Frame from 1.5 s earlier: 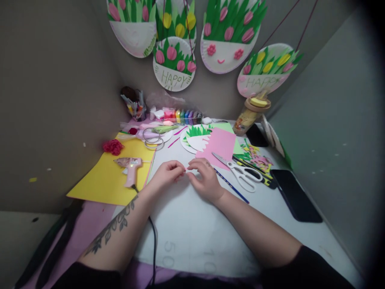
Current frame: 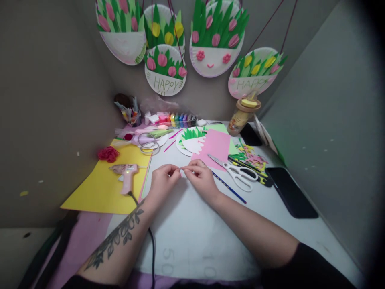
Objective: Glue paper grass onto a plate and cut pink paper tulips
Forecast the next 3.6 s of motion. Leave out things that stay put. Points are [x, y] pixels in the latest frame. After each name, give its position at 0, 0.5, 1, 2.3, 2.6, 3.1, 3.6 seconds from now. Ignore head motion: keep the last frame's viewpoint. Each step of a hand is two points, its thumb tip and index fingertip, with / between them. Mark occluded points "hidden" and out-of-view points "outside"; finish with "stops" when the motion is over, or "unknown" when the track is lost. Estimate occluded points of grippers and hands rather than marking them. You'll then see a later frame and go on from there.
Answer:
right hand: [186, 170]/[181, 170] [186, 171]/[187, 175] [188, 170]/[186, 173] [186, 172]/[183, 173] [186, 172]/[183, 174] [196, 164]/[196, 166] [188, 171]/[187, 173]

